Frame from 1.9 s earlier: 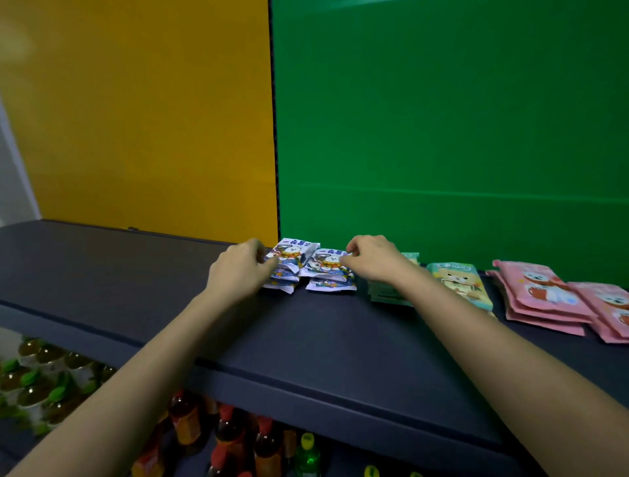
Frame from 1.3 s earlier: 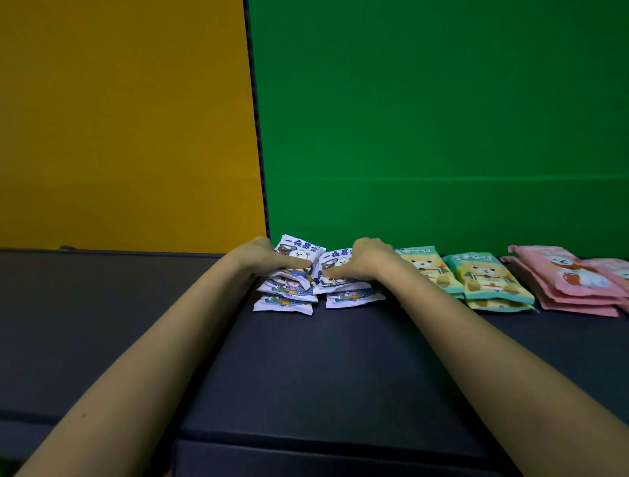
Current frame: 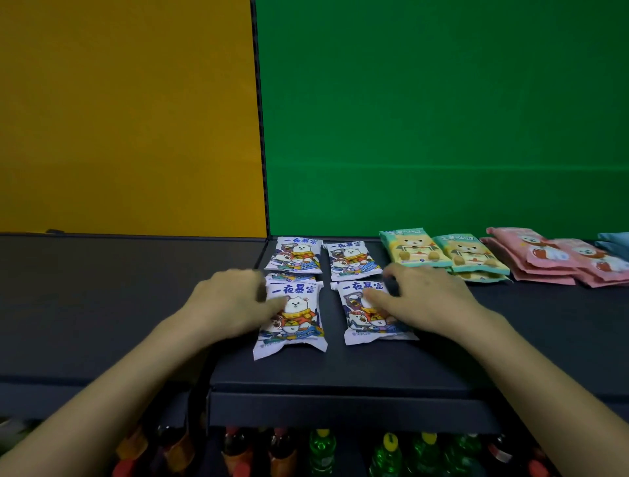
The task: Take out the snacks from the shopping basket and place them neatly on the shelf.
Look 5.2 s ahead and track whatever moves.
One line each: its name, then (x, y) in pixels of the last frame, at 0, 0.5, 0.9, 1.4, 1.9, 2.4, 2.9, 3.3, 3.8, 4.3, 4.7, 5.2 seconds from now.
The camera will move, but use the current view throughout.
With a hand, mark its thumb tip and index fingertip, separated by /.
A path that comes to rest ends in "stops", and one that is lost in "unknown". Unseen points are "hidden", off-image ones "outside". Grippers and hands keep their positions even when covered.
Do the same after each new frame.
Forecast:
green and yellow bear snack packet: (414, 247) (414, 247) (414, 247) (414, 247) (414, 247) (415, 248) (417, 250) (408, 249) (436, 274) (456, 318) stops
green and yellow bear snack packet: (471, 253) (471, 253) (471, 253) (471, 253) (471, 253) (471, 253) (467, 253) (462, 252) (523, 259) (529, 317) stops
left hand: (291, 288)/(263, 294) (278, 254)/(280, 257) (280, 253)/(284, 260) (282, 249)/(288, 251) (283, 247)/(277, 234) (281, 232)/(280, 216) (426, 236)/(391, 256) (430, 244)/(381, 244) (432, 253)/(413, 244) (453, 297)/(422, 274) (365, 244)/(351, 237) (356, 246)/(345, 255)
right hand: (361, 284)/(380, 271) (301, 251)/(325, 257) (298, 259)/(324, 259) (300, 247)/(316, 255) (341, 263)/(349, 254) (368, 241)/(368, 231) (463, 241)/(480, 244) (455, 249)/(476, 236) (546, 241)/(520, 221) (544, 302)/(514, 275) (522, 270)/(507, 263) (470, 260)/(462, 250)

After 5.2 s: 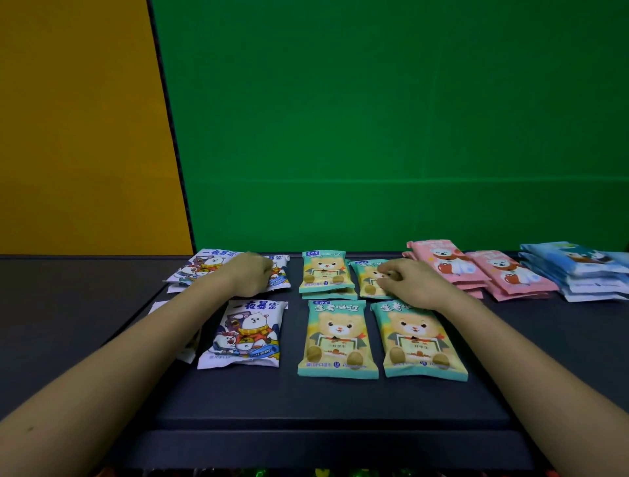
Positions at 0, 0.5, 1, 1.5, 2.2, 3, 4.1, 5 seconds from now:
white polar bear snack packet: (175, 331) (175, 331) (172, 334) (167, 327) (228, 309) stops
white polar bear snack packet: (246, 334) (246, 334) (246, 334) (232, 330) (343, 315) stops
pink bear snack packet: (446, 261) (446, 261) (446, 261) (446, 261) (446, 261) (454, 257) (499, 333) (499, 333)
pink bear snack packet: (511, 272) (511, 272) (511, 272) (511, 272) (511, 272) (502, 267) (578, 337) (578, 337)
left hand: (268, 263)/(261, 273) (324, 264)/(309, 277) (217, 294)/(210, 288) (184, 318)/(205, 297) (421, 247)/(404, 256) (470, 257)/(453, 262) (469, 258)/(441, 259) (441, 269)/(426, 272)
right hand: (376, 275)/(376, 264) (376, 274)/(380, 273) (286, 282)/(284, 269) (228, 341)/(240, 305) (495, 254)/(499, 244) (489, 259)/(513, 265) (549, 275)/(550, 273) (471, 272)/(459, 271)

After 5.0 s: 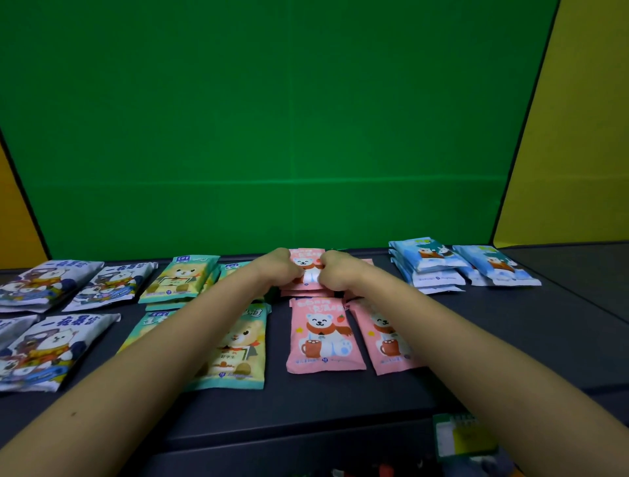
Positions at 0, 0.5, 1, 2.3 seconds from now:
blue cartoon snack packet: (428, 254) (428, 254) (426, 255) (463, 328)
blue cartoon snack packet: (494, 264) (494, 264) (502, 264) (547, 319)
left hand: (301, 270)/(293, 273) (354, 241)/(356, 250) (446, 238)/(404, 256) (481, 299)/(441, 279)
right hand: (326, 272)/(322, 271) (463, 227)/(447, 225) (481, 257)/(511, 266) (543, 304)/(528, 289)

